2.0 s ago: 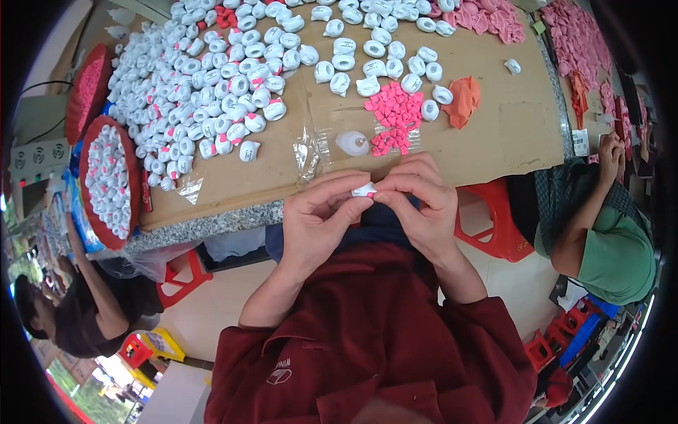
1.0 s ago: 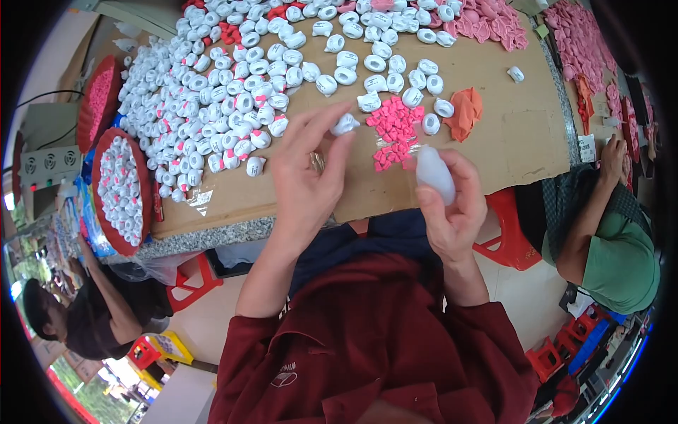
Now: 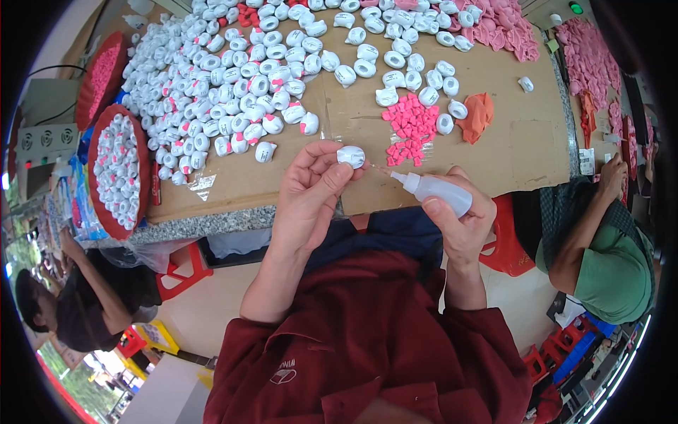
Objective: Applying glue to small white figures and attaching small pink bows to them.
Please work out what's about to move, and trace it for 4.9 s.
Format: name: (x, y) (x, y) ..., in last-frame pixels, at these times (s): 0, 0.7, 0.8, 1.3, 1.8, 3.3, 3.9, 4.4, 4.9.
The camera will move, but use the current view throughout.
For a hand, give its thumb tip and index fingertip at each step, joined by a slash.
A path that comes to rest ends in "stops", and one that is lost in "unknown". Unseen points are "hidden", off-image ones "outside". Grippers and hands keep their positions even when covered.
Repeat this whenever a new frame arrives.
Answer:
translucent glue bottle: (438, 192) (441, 188) (442, 183) (378, 141) stops
crumpled orange cloth: (476, 117) (476, 117) (476, 117) (476, 117) (490, 135) (478, 147) stops
small white figure: (351, 157) (347, 159) (344, 160) (344, 174) (386, 190) (374, 202) (377, 196) (382, 200) (378, 193)
small pink bow: hidden hidden hidden hidden hidden hidden (403, 183) (395, 195) (387, 198)
left hand: (341, 168)/(340, 145) (337, 168)/(337, 151) (334, 169)/(336, 150) (337, 185)/(338, 162) (378, 203)/(378, 179) (367, 212)/(367, 191) (374, 209)/(367, 186) (378, 212)/(378, 189) (374, 205)/(374, 180)
right hand: (424, 201)/(428, 178) (425, 201)/(433, 174) (422, 200)/(432, 169) (385, 154)/(392, 130) (488, 138)/(492, 129) (479, 161)/(484, 154) (413, 190)/(416, 182) (404, 200)/(405, 186) (396, 200)/(396, 191)

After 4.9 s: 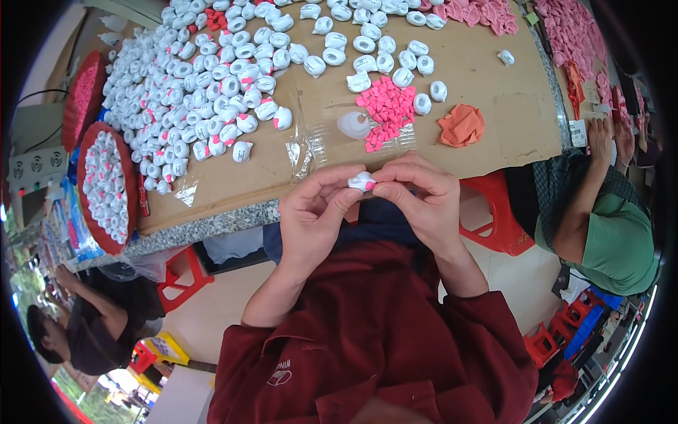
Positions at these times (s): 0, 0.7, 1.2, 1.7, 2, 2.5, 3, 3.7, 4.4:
translucent glue bottle: (354, 124) (354, 124) (354, 124) (354, 124) (354, 124) (421, 133) (465, 158) (426, 188) (422, 187)
small white figure: (360, 181) (356, 184) (358, 182) (351, 180) (313, 156) (294, 132) stops
small white figure: (359, 82) (359, 82) (359, 82) (359, 82) (359, 82) (359, 82) (368, 92) (343, 168) (338, 166)
small pink bow: (370, 185) (363, 188) (364, 185) (360, 183) (339, 163) (303, 129) (301, 132) stops
left hand: (357, 195)/(355, 169) (359, 194)/(355, 170) (360, 196)/(357, 164) (353, 191)/(350, 168) (324, 164)/(313, 145) (305, 137)/(292, 117) (365, 110)/(363, 82) (339, 180)/(337, 153) (337, 177)/(332, 153)
right hand: (379, 187)/(378, 177) (374, 188)/(372, 176) (374, 186)/(372, 174) (371, 185)/(369, 174) (373, 152)/(381, 128) (407, 146)/(424, 114) (451, 168)/(464, 138) (408, 200)/(414, 170) (410, 198)/(408, 172)

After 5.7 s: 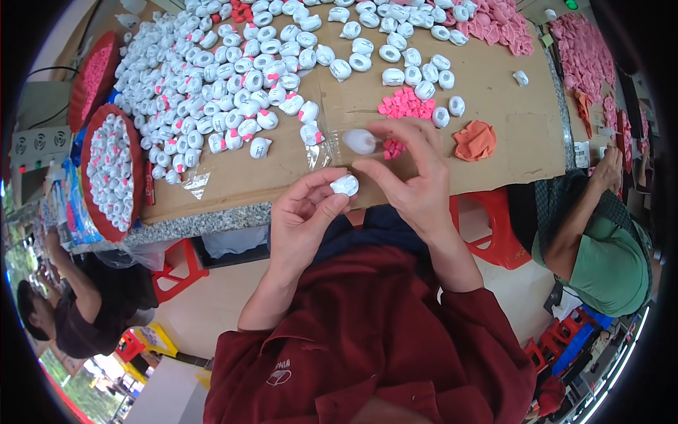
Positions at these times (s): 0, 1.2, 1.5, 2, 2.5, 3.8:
translucent glue bottle: (359, 141) (357, 139) (357, 139) (357, 139) (371, 138) (438, 184)
crumpled orange cloth: (475, 140) (475, 140) (475, 140) (475, 140) (486, 149) (497, 119)
small white figure: (344, 185) (367, 195) (365, 195) (300, 161) (280, 148) (280, 148)
small pink bow: hidden (376, 193) (373, 196) (308, 159) (285, 150) (285, 150)
left hand: (343, 197)/(340, 170) (362, 208)/(360, 184) (358, 205)/(363, 186) (307, 175)/(301, 159) (375, 151)/(373, 117) (411, 164)/(417, 143)
right hand: (377, 159)/(385, 131) (389, 194)/(389, 180) (380, 196)/(383, 188) (407, 178)/(409, 167) (481, 158)/(492, 135) (424, 193)/(436, 157)

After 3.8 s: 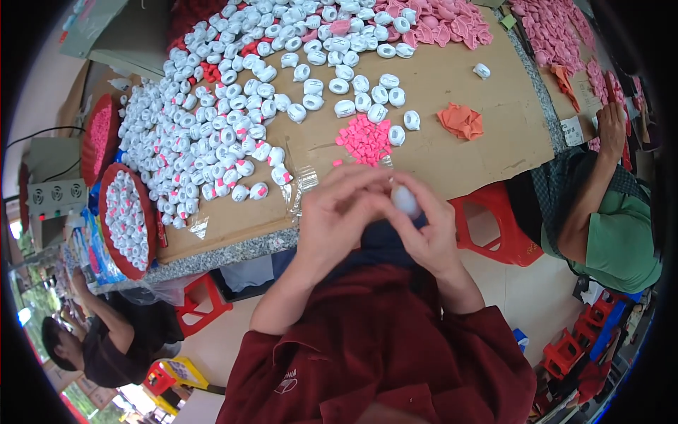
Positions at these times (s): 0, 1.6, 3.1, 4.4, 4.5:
translucent glue bottle: (405, 199) (400, 222) (346, 182) stops
small white figure: (344, 108) (327, 208) (327, 224) (349, 229) (349, 229)
left hand: (370, 187)/(373, 166) (321, 216)/(323, 195) (321, 235)/(321, 212) (345, 236)/(346, 216) (345, 236)/(346, 216)
right hand: (390, 211)/(397, 175) (383, 234)/(387, 203) (354, 199)/(356, 169) (365, 226)/(363, 214) (364, 225)/(363, 215)

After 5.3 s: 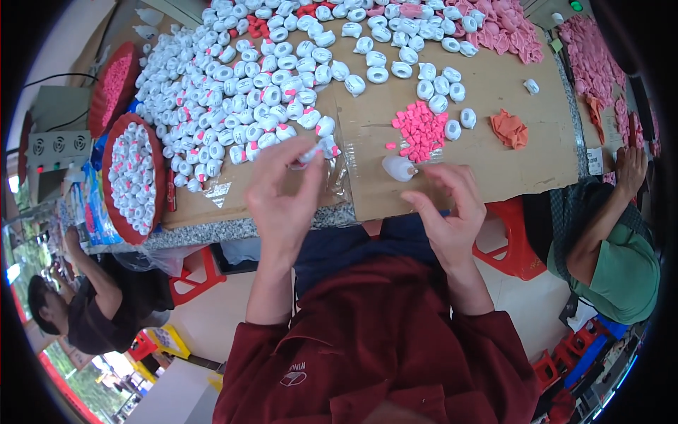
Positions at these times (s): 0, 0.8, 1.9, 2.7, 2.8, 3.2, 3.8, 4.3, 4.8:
translucent glue bottle: (399, 167) (459, 208) (446, 213) (398, 172) stops
small white figure: (307, 156) (305, 136) stops
small white figure: (355, 85) (372, 165) (371, 174) (363, 191) (363, 195) (372, 200) (390, 210) (391, 207) (389, 203)
small pink bow: hidden hidden hidden hidden hidden (417, 163) (417, 213) (407, 201) (396, 201)
left hand: (325, 161)/(317, 146) (362, 172)/(366, 143) (359, 184)/(362, 156) (353, 202)/(354, 178) (353, 205)/(354, 181) (362, 209)/(363, 187) (382, 220)/(382, 195) (391, 222)/(386, 196) (386, 220)/(383, 194)
right hand: (409, 195)/(421, 174) (439, 223)/(452, 184) (430, 224)/(436, 195) (403, 186)/(414, 158) (420, 182)/(430, 159) (428, 168)/(429, 155) (422, 221)/(422, 211) (418, 209)/(421, 199) (415, 232)/(413, 204)

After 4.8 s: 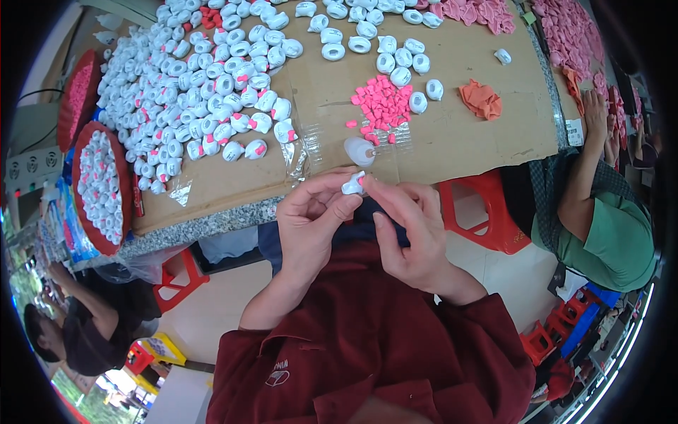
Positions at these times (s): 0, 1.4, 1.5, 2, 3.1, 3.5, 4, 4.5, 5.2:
translucent glue bottle: (360, 151) (360, 151) (361, 155) (436, 178) (431, 167) (362, 153) stops
small white figure: (354, 184) (233, 100) hidden hidden hidden hidden hidden hidden hidden
small white figure: (291, 48) (291, 48) (291, 48) (330, 132) (332, 153) (328, 180) (346, 184) (363, 191) (371, 196)
small pink bow: hidden hidden hidden hidden hidden hidden (387, 140) (372, 186) (379, 199)
left hand: (352, 202)/(347, 176) (244, 90)/(243, 71) (263, 69)/(268, 47) (331, 142)/(338, 112) (334, 169)/(330, 138) (327, 195)/(320, 170) (343, 199)/(338, 173) (364, 205)/(357, 183) (367, 214)/(366, 188)
right hand: (385, 213)/(379, 183) (355, 171)/(370, 136) (358, 169)/(371, 135) (413, 190)/(430, 155) (412, 185)/(421, 153) (358, 171)/(369, 142) (402, 148)/(401, 137) (383, 194)/(384, 184) (388, 200)/(391, 187)

